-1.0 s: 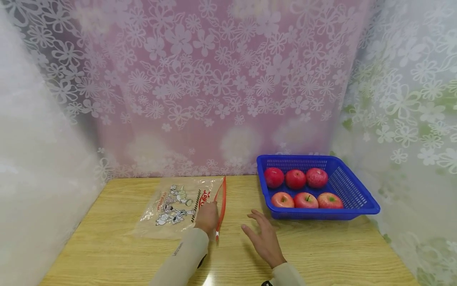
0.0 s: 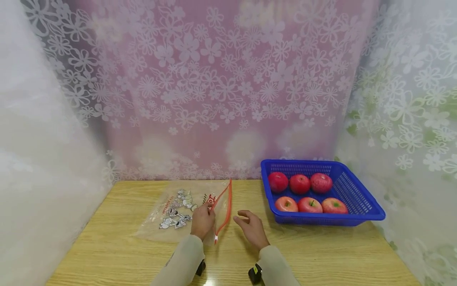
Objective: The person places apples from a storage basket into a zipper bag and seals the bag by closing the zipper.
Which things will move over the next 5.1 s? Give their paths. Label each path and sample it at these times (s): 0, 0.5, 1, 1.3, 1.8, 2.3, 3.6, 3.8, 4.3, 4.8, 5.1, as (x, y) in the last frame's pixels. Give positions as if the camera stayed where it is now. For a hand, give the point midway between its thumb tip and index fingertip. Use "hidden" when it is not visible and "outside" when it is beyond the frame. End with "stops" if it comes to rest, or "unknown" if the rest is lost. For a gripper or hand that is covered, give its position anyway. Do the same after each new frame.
clear zipper bag with red zipper: (187, 211) (189, 213) (189, 215) (189, 214) (193, 217) (196, 218) (197, 217) (196, 217) (195, 217) (192, 218) (191, 218)
left hand: (219, 207) (221, 207) (221, 209) (215, 204) (208, 196) (202, 195) (211, 199) stops
right hand: (241, 214) (235, 211) (234, 214) (235, 214) (239, 212) (244, 213) (241, 214) (239, 213) (240, 211) (241, 204) (246, 199)

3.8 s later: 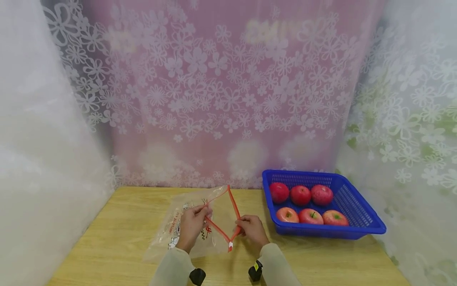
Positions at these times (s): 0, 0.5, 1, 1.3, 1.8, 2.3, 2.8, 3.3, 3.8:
right hand: (240, 221) (241, 219) (242, 212) (248, 207) (265, 197) (295, 192) (316, 196) (328, 197) (339, 196)

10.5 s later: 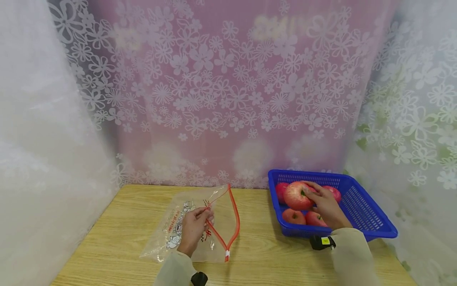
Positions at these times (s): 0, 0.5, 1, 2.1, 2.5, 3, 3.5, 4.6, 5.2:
red-yellow apple: (298, 195) (280, 197) (268, 198) (238, 211) (234, 212) (225, 231) stops
right hand: (306, 184) (288, 185) (276, 184) (242, 198) (237, 200) (242, 197) (258, 191) (251, 210) (246, 222)

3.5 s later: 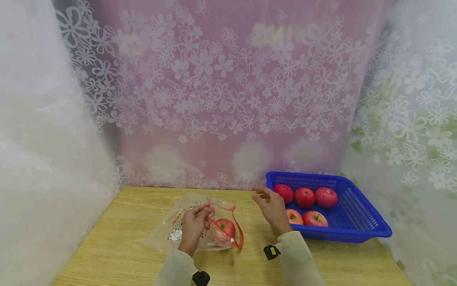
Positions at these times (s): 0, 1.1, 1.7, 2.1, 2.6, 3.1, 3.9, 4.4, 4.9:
clear zipper bag with red zipper: (198, 226) (198, 225) (197, 225) (197, 225) (198, 225) (201, 224) (208, 221) stops
red-yellow apple: (224, 230) (224, 230) (224, 230) (224, 230) (224, 230) (223, 230) (206, 223) (201, 228) (203, 230)
left hand: (213, 206) (213, 206) (212, 206) (212, 207) (212, 206) (210, 205) (204, 200) stops
right hand: (257, 191) (250, 210) (245, 223) (242, 230) (240, 235) (245, 229) (245, 210) stops

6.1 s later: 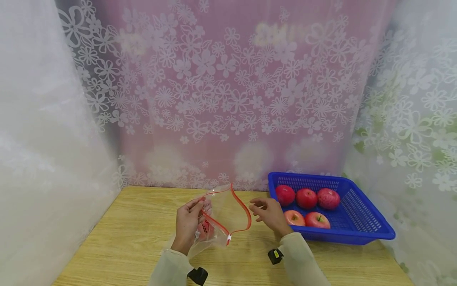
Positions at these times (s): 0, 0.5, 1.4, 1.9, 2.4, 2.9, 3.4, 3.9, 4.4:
right hand: (254, 204) (266, 198) (286, 193) (295, 193) (305, 193) (313, 195) (320, 200) unknown

